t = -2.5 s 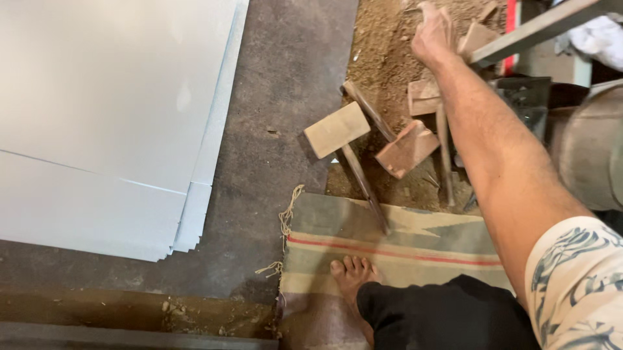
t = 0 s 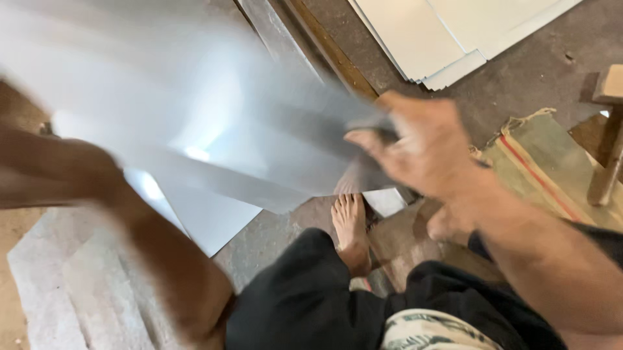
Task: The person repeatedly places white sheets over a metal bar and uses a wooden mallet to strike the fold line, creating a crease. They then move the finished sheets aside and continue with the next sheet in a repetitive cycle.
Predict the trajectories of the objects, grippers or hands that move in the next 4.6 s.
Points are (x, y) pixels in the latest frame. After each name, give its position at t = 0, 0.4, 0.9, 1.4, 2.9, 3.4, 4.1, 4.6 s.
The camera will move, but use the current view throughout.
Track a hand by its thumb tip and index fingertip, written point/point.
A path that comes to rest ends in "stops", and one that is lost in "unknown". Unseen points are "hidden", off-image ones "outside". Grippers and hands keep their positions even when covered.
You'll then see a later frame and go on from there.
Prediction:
wooden mallet: (613, 112) (622, 111) outside outside (414, 99) (417, 94) (433, 178) (491, 178)
white metal sheet with folded seam: (200, 102) (397, 81) (370, 96) (372, 89) (365, 119) (364, 84) (368, 167) (360, 170)
left hand: (76, 109)/(15, 132) (290, 145)/(269, 149) (289, 135)/(290, 141) (294, 125)/(297, 124) (301, 123)/(296, 129) (305, 126)/(304, 134) (362, 237)/(360, 221) (362, 234)/(363, 211)
right hand: (353, 135)/(368, 118) (470, 10)/(479, 1) (553, 100)/(573, 91) (598, 175)/(619, 189) (433, 158)/(449, 165) (442, 154)/(449, 166) (463, 225)/(472, 229) (470, 226)/(476, 226)

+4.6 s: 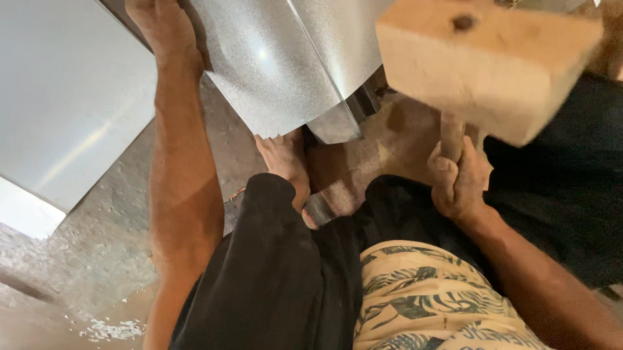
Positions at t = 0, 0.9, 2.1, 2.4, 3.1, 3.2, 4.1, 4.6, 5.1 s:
wooden mallet: (472, 92) outside outside outside outside outside outside outside outside
white metal sheet with folded seam: (287, 53) (278, 1) outside outside outside outside outside stops
left hand: (293, 149)/(292, 117) (298, 170)/(291, 115) outside outside outside outside outside outside outside
right hand: (430, 152)/(434, 148) (394, 74)/(407, 71) outside outside outside outside outside outside outside

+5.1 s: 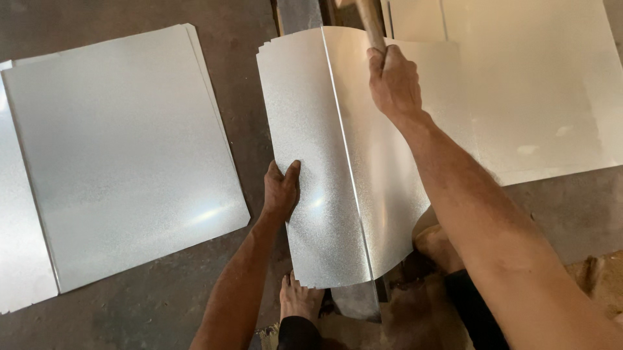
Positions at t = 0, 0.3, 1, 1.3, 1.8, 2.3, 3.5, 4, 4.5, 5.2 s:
wooden mallet: (368, 16) (379, 39) (357, 55) (351, 81) (397, 92) (420, 144) (458, 279) (412, 280) outside outside
white metal sheet with folded seam: (365, 156) (364, 152) (367, 151) (366, 151) (366, 160) (365, 179) (349, 198) (354, 195) (357, 180) (373, 161)
left hand: (297, 162)/(293, 167) (298, 164)/(293, 168) (299, 162)/(294, 166) (299, 163)/(295, 165) (299, 164)/(295, 165) (298, 164)/(294, 167) (287, 168)/(284, 173) (285, 165)/(276, 177) (286, 157)/(271, 154) (257, 157)/(278, 141)
right hand: (372, 56)/(377, 69) (376, 67)/(381, 79) (382, 98)/(381, 109) (387, 117)/(387, 130) (390, 159)/(394, 171) (404, 211)/(416, 209) (416, 322)/(419, 322) outside outside (405, 249)/(394, 251)

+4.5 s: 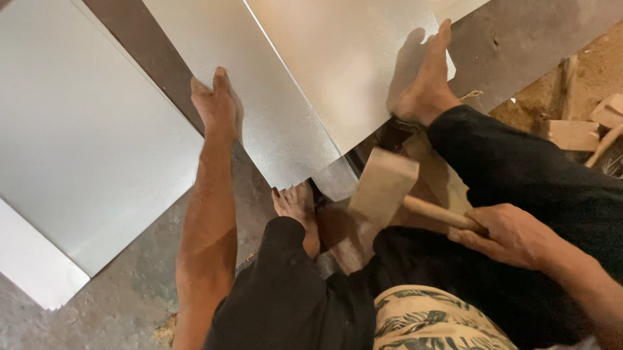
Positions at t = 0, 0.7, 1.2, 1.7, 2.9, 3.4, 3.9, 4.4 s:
wooden mallet: (401, 197) (395, 209) (395, 209) (395, 209) (403, 158) (395, 174) (374, 114) (330, 62)
white metal sheet with folded seam: (307, 68) (308, 35) outside (317, 46) (318, 101) (310, 129) (315, 110) (327, 94)
left hand: (222, 70)/(210, 76) (187, 75)/(199, 48) outside (220, 55)/(228, 74) (217, 72)/(224, 94) (215, 82)/(222, 97) (219, 74)/(229, 95) (223, 75)/(232, 97)
right hand: (454, 235)/(472, 235) (378, 119)/(369, 127) outside (412, 204)/(416, 186) (423, 226)/(433, 222) (409, 225)/(419, 220) (388, 182)/(399, 174) (356, 130)/(373, 130)

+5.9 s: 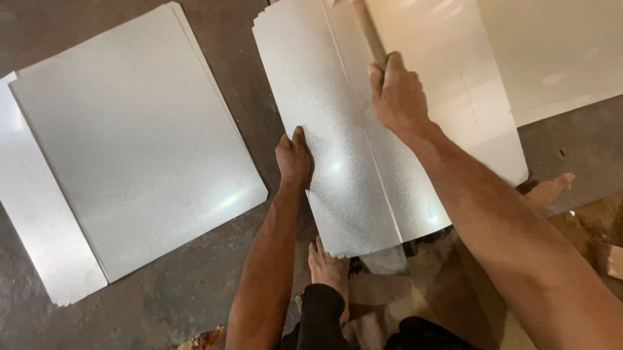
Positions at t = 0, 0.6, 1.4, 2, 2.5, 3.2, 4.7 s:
wooden mallet: (362, 19) (380, 25) (430, 82) (487, 312) (476, 290) stops
white metal sheet with folded seam: (389, 117) (386, 112) (381, 119) (376, 113) (442, 127) outside (501, 110)
left hand: (298, 128)/(303, 143) (296, 129)/(289, 137) (281, 150)/(284, 117) (276, 148)/(283, 116) (322, 117)/(331, 90) (496, 125)/(482, 124) (242, 204)/(261, 191)
right hand: (372, 65)/(381, 76) (386, 96)/(399, 100) (410, 157)/(421, 154) (450, 295)/(458, 277) (520, 195)/(509, 187) outside (448, 285)/(457, 276)

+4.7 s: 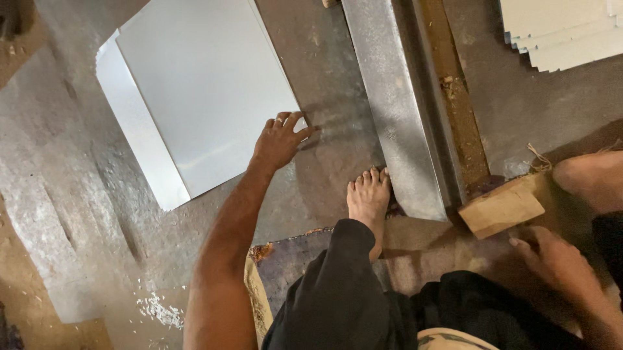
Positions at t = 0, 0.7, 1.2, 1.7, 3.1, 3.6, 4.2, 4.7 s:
wooden mallet: (506, 214) (506, 214) (517, 230) outside (504, 210) (516, 214) (536, 101) (521, 98)
white metal sheet with folded seam: (195, 97) (176, 94) (39, 166) hidden (472, 28) (458, 28) (418, 101) (413, 103)
left hand: (291, 142)/(309, 130) (257, 125)/(256, 114) outside unknown
right hand: (515, 244)/(531, 236) (533, 240)/(547, 234) (489, 212)/(494, 200) (462, 330)/(554, 326) (528, 230)/(534, 231) (553, 271)/(558, 257) (551, 186)/(562, 195) (509, 174)/(523, 185)

